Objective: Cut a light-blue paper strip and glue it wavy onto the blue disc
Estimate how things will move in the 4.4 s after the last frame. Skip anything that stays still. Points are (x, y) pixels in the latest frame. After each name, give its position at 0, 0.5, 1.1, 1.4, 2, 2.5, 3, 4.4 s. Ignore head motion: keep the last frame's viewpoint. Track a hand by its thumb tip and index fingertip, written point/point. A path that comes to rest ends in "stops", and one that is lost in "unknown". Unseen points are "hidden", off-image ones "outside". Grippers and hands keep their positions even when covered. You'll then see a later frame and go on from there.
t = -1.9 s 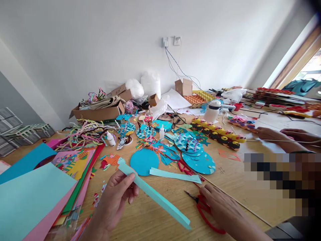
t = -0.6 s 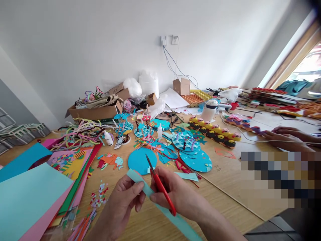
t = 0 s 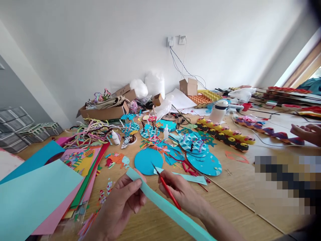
light-blue paper strip: (167, 207) (163, 214) (158, 217) (158, 217) (161, 216) (159, 218) (158, 220) (159, 215)
red-handled scissors: (166, 186) (164, 200) (161, 200) stops
right hand: (159, 184)/(164, 189) (161, 198)/(165, 206) (161, 201)/(166, 206) (161, 203)/(167, 208) (161, 202)/(167, 207) (160, 202)/(166, 206) (159, 204)/(165, 206) (160, 201)/(166, 206)

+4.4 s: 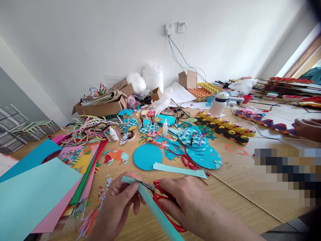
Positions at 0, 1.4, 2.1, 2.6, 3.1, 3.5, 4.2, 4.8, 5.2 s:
light-blue paper strip: (158, 214) (158, 215) (155, 217) (156, 218) (155, 218) (158, 212) (146, 186) (141, 185) (141, 178)
red-handled scissors: (160, 196) (158, 195) (154, 197) (154, 195) (153, 196) (161, 183) (165, 185) (164, 186) (171, 178)
left hand: (139, 182)/(140, 185) (138, 181)/(141, 188) (141, 186)/(142, 191) (140, 184)/(142, 190) (139, 186)/(141, 193) (134, 179)/(134, 187) (146, 180)/(143, 189) (139, 168)/(136, 175) (108, 156)/(114, 155)
right hand: (159, 198)/(166, 203) (157, 196)/(160, 204) (153, 197)/(159, 202) (154, 196)/(158, 202) (152, 198)/(157, 202) (152, 185)/(158, 191) (159, 201)/(160, 188) (158, 197)/(158, 188) (163, 191)/(164, 179)

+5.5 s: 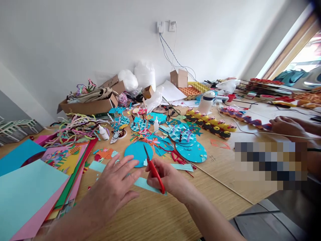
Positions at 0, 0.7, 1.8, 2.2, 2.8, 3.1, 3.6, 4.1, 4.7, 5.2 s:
light-blue paper strip: (131, 177) (115, 166) (105, 149) (111, 147) (112, 149) (111, 149) (112, 150) (112, 155) (107, 151) (107, 152)
red-handled scissors: (153, 169) (163, 161) (142, 197) (143, 193) (143, 192) (143, 194) (144, 193) (145, 193) stops
left hand: (134, 188)/(143, 174) (119, 159)/(118, 162) (120, 154)/(120, 157) (124, 154)/(124, 157) (127, 156)/(127, 158) (126, 156)/(125, 158) (128, 158)/(128, 163) (135, 166)/(132, 167) (134, 170)/(132, 172) (135, 170)/(133, 176)
right hand: (148, 184)/(148, 173) (151, 169)/(157, 164) (143, 192)/(133, 212) (143, 188)/(131, 207) (143, 188)/(133, 208) (144, 191)/(133, 212) (144, 187)/(132, 210) (145, 185)/(133, 208) (144, 189)/(136, 210) (146, 189)/(135, 212)

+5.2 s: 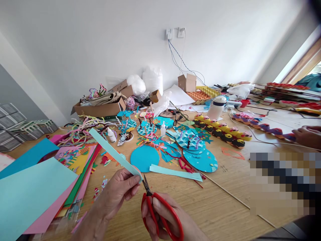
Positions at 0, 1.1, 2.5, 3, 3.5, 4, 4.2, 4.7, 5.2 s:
light-blue paper strip: (116, 155) (124, 156) (132, 160) (131, 159) (136, 163) (136, 163) (135, 163) (135, 165) (136, 167)
left hand: (142, 175)/(140, 181) (145, 182)/(143, 189) (140, 170)/(139, 173) (142, 172)/(141, 176) (147, 176)/(146, 182) (146, 176)/(146, 178) (146, 177)/(146, 179) (142, 171)/(142, 176) (145, 175)/(145, 179)
right hand: (154, 197)/(141, 220) (157, 195)/(145, 219) (152, 199)/(148, 220) (157, 198)/(148, 221) (157, 197)/(146, 220) (156, 197)/(149, 218) (155, 198)/(150, 219) (155, 201)/(150, 221) (157, 198)/(144, 224)

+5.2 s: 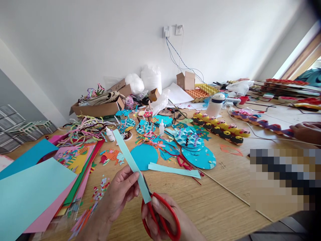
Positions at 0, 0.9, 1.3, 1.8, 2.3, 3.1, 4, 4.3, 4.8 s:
light-blue paper strip: (133, 165) (133, 166) (135, 168) (135, 170) (134, 170) (138, 175) (140, 177) (139, 177) (140, 182)
left hand: (142, 172)/(142, 177) (142, 175)/(143, 180) (143, 176)/(145, 182) (143, 177)/(144, 184) (141, 178)/(143, 181) (142, 176)/(143, 183) (144, 179)/(145, 183) (143, 179)/(144, 185) (140, 175)/(140, 180)
right hand: (154, 195)/(141, 220) (153, 195)/(139, 219) (155, 195)/(140, 215) (154, 194)/(143, 219) (154, 198)/(147, 221) (153, 196)/(141, 219) (154, 196)/(153, 226) (154, 197)/(156, 224) (155, 198)/(148, 224)

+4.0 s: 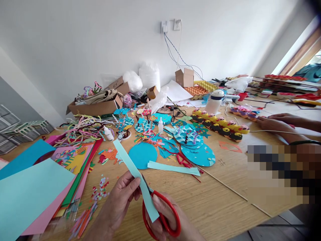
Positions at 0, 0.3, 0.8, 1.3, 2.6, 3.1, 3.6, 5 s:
light-blue paper strip: (139, 177) (138, 176) (139, 181) (144, 188) (145, 195) (147, 196) (144, 196) (145, 199)
left hand: (143, 178)/(144, 182) (142, 179)/(143, 184) (138, 175)/(139, 179) (144, 181)/(143, 190) (140, 178)/(141, 184) (143, 181)/(143, 186) stops
right hand: (153, 195)/(153, 226) (153, 197)/(155, 224) (154, 198)/(147, 224) (155, 196)/(144, 220) (153, 199)/(146, 223) (153, 195)/(147, 225) (153, 198)/(144, 218) (152, 199)/(143, 220)

